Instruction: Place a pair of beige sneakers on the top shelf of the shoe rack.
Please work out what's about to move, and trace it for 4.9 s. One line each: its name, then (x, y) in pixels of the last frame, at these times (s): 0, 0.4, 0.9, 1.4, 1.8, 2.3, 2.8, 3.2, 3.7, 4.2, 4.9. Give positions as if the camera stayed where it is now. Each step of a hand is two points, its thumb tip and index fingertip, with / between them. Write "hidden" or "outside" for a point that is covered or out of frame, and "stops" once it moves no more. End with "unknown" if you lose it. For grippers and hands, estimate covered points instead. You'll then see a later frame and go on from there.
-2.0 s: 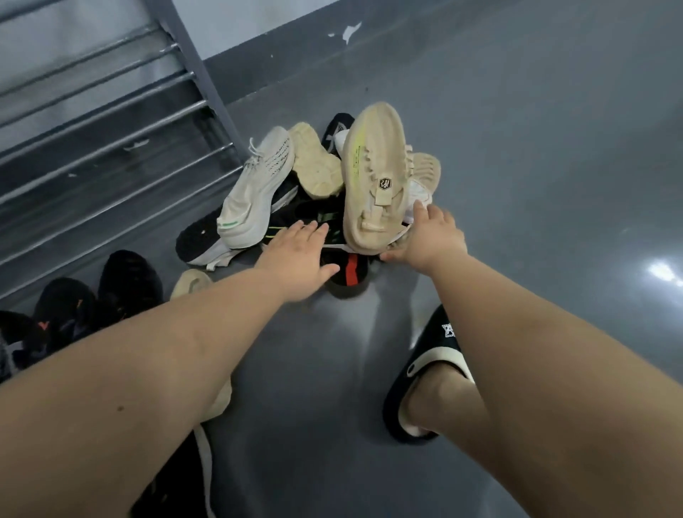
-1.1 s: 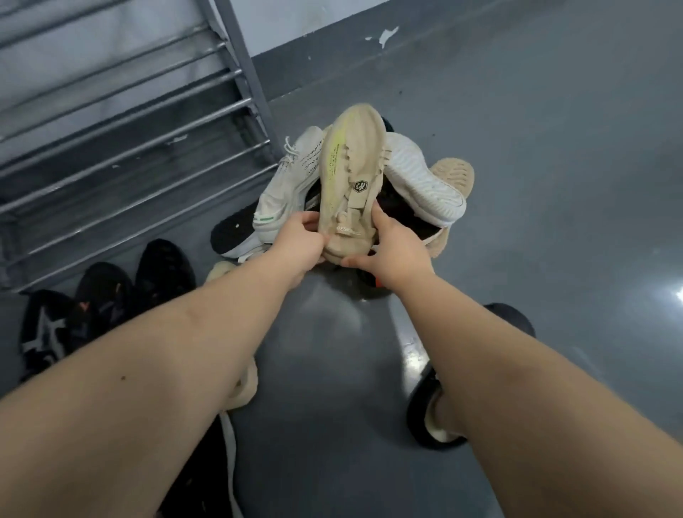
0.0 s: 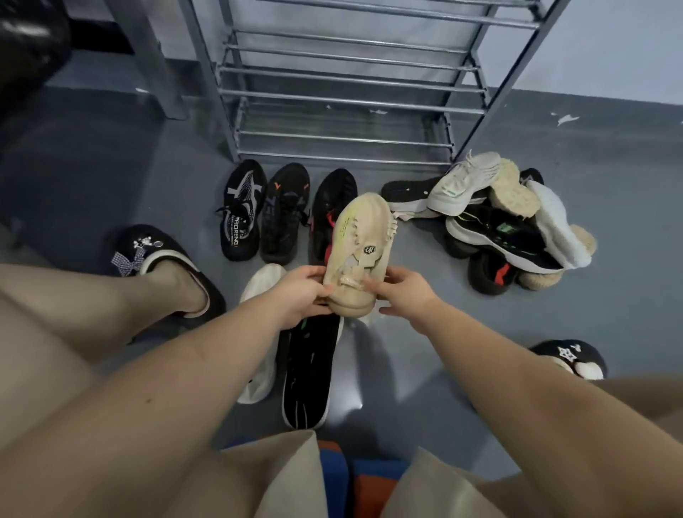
cream sneaker with yellow-green marking: (359, 254) (363, 267) (403, 289) (415, 267) (414, 273) stops
white knit sneaker with loose laces: (464, 183) (464, 183) (464, 183) (464, 183) (464, 183) (464, 183) (465, 182) (461, 185) (440, 198) (371, 207) (329, 278)
left hand: (332, 289)/(333, 274) (339, 303)/(339, 279) (384, 316)/(379, 295) (398, 295)/(387, 275) (402, 278)/(398, 252) (429, 226)/(426, 192) (450, 199)/(442, 177) (456, 192)/(435, 193) (431, 207)/(430, 209) (351, 238)/(350, 235) (299, 318)/(299, 303)
right hand: (362, 277)/(366, 272) (368, 298)/(369, 289) (411, 317)/(407, 309) (431, 287)/(435, 274) (430, 292)/(448, 264) (466, 233)/(489, 195) (449, 213)/(475, 181) (447, 210)/(474, 191) (430, 223)/(454, 204) (356, 255)/(386, 216) (321, 291)/(348, 293)

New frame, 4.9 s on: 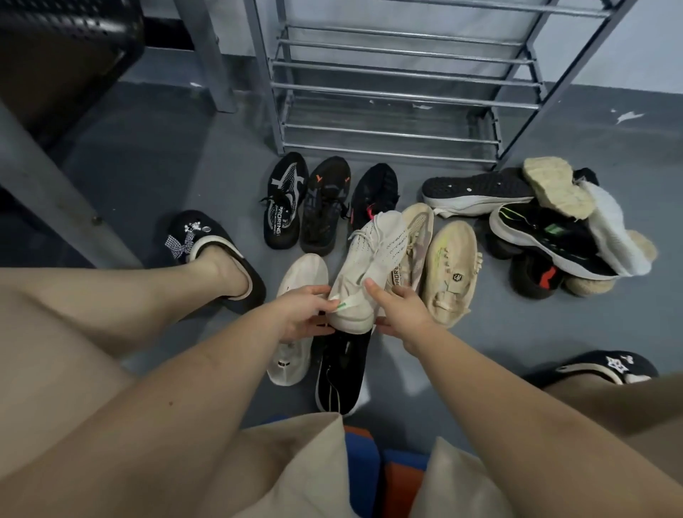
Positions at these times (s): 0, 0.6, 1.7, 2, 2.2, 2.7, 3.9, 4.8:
white knit sneaker with loose laces: (368, 270) (396, 303) (415, 314) (465, 332) (476, 344) (469, 358) (466, 371) (466, 371)
beige sneaker with mauve panels: (558, 187) (558, 187) (558, 187) (558, 187) (558, 187) (558, 187) (564, 184) (522, 182)
left hand: (340, 306)/(340, 292) (367, 340)/(370, 321) (412, 324)/(414, 316) (469, 345)/(465, 338) (487, 353)/(482, 347) (488, 341)/(476, 310) (557, 210)/(539, 196) (515, 192)/(501, 172)
right hand: (364, 280)/(387, 286) (387, 317)/(395, 324) (417, 338)/(422, 333) (472, 354)/(470, 355) (489, 362)/(484, 367) (499, 335)/(526, 325) (582, 208)/(600, 205) (536, 181)/(517, 216)

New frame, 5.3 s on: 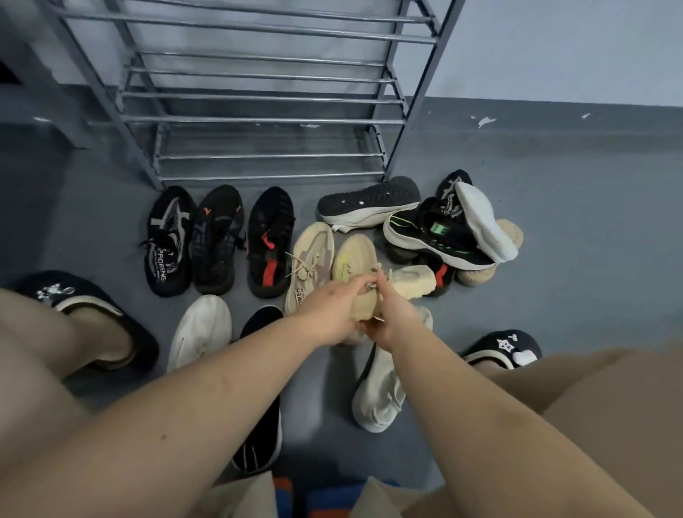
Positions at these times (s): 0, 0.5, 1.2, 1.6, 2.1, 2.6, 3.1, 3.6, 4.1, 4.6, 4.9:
beige sneaker with mauve panels: (390, 290) (349, 304) (323, 332) (327, 307) (355, 266) (372, 272) (363, 278) (344, 246) (327, 85) (266, 1) outside
beige sneaker with mauve panels: (309, 265) (309, 265) (309, 265) (309, 265) (310, 269) (311, 271) (314, 274) (285, 245) (234, 95) (169, 2) outside
left hand: (355, 321)/(377, 270) (322, 299)/(331, 307) (308, 346)/(314, 350) (313, 324)/(321, 322) (307, 300)/(302, 296) (311, 309)/(287, 313) (307, 295)/(308, 298) (269, 277)/(280, 278) (213, 127)/(234, 138) (155, 37)/(175, 47) (118, 23)/(148, 39)
right hand: (373, 270)/(361, 287) (350, 306)/(335, 305) (329, 341)/(328, 344) (331, 319)/(330, 322) (338, 293)/(363, 279) (356, 312)/(386, 283) (352, 301)/(363, 293) (335, 280)/(344, 260) (323, 123)/(320, 102) (267, 35)/(266, 22) (248, 34)/(245, 21)

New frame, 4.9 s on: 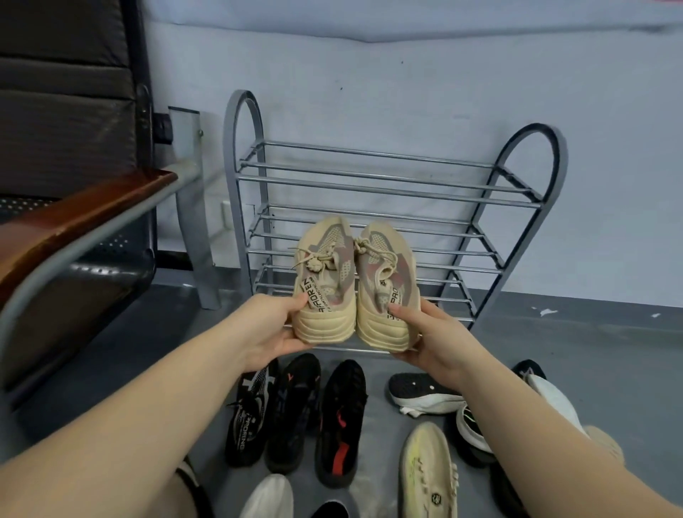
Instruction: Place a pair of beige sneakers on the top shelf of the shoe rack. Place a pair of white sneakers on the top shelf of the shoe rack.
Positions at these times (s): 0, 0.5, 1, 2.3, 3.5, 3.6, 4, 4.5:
beige sneaker with mauve panels: (386, 286) (400, 267) (346, 188) (327, 156) (327, 160) stops
beige sneaker with mauve panels: (324, 280) (324, 259) (284, 184) (280, 159) stops
left hand: (310, 299)/(322, 305) (303, 278)/(311, 286) (257, 179)/(263, 192) (278, 164)/(253, 157) (281, 180)/(242, 160) (287, 190)/(244, 162) (373, 315)/(358, 264) (461, 443)/(454, 388)
right hand: (386, 307)/(381, 293) (401, 285)/(394, 275) (340, 191)/(340, 191) (309, 168)/(329, 164) (315, 182)/(348, 174) (319, 194)/(353, 173) (382, 319)/(402, 277) (485, 454)/(504, 413)

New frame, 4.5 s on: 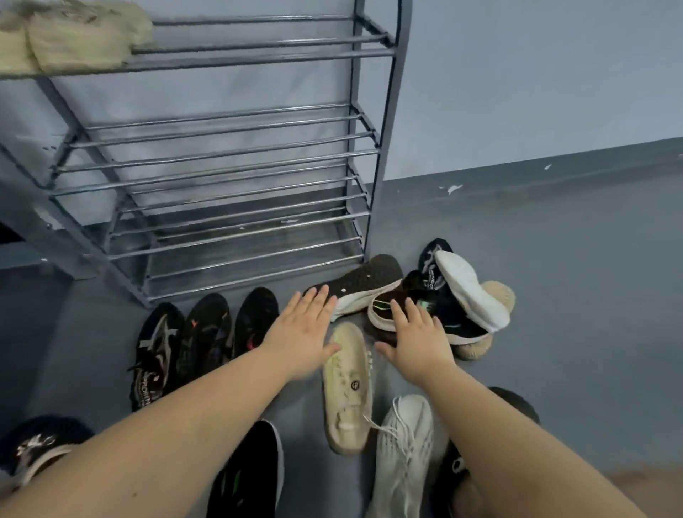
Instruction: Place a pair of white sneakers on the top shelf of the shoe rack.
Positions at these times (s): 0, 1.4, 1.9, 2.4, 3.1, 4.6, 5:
white sneaker with DESIGN label: (472, 289) (482, 281) (503, 270) (439, 221) (259, 246) (243, 275) (252, 328)
left hand: (345, 336)/(335, 286) (469, 308)/(455, 297) (492, 296)/(489, 282) (430, 238)/(424, 220) (264, 296)/(271, 252) (241, 289)/(256, 281) (246, 339)/(260, 336)
right hand: (374, 337)/(393, 295) (481, 314)/(506, 302) (494, 317)/(511, 309) (440, 258)/(432, 267) (272, 246)/(259, 262) (287, 264)/(272, 279) (277, 310)/(273, 330)

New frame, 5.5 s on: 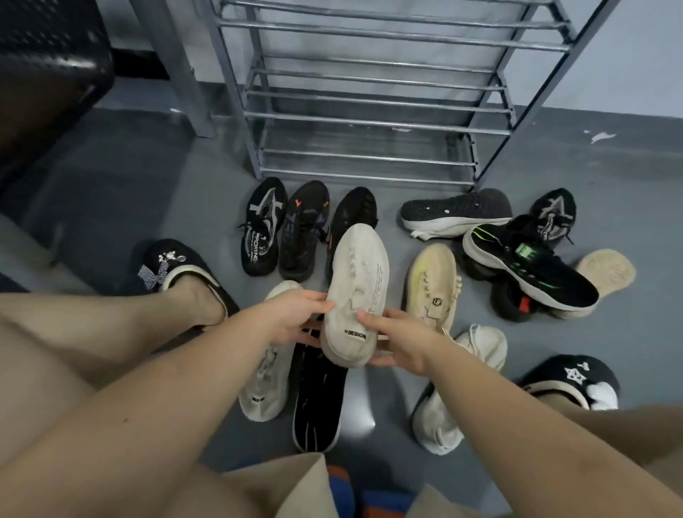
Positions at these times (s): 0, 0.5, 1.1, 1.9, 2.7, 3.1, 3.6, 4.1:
white sneaker with DESIGN label: (355, 295) (326, 309) (328, 333) (318, 353) (353, 335) (384, 295) (452, 156) outside
white sneaker with DESIGN label: (269, 358) (269, 358) (267, 353) (270, 347) (292, 333) (320, 280) (374, 121) outside
left hand: (335, 307)/(346, 306) (308, 330)/(316, 322) (282, 343)/(274, 331) (276, 382)/(270, 389) (292, 366)/(298, 370) (313, 314)/(321, 314) (358, 151)/(367, 168) outside
right hand: (354, 315)/(353, 314) (323, 345)/(334, 333) (327, 361)/(335, 355) (314, 390)/(319, 376) (364, 367)/(358, 353) (397, 320)/(390, 313) (466, 174)/(456, 177) outside

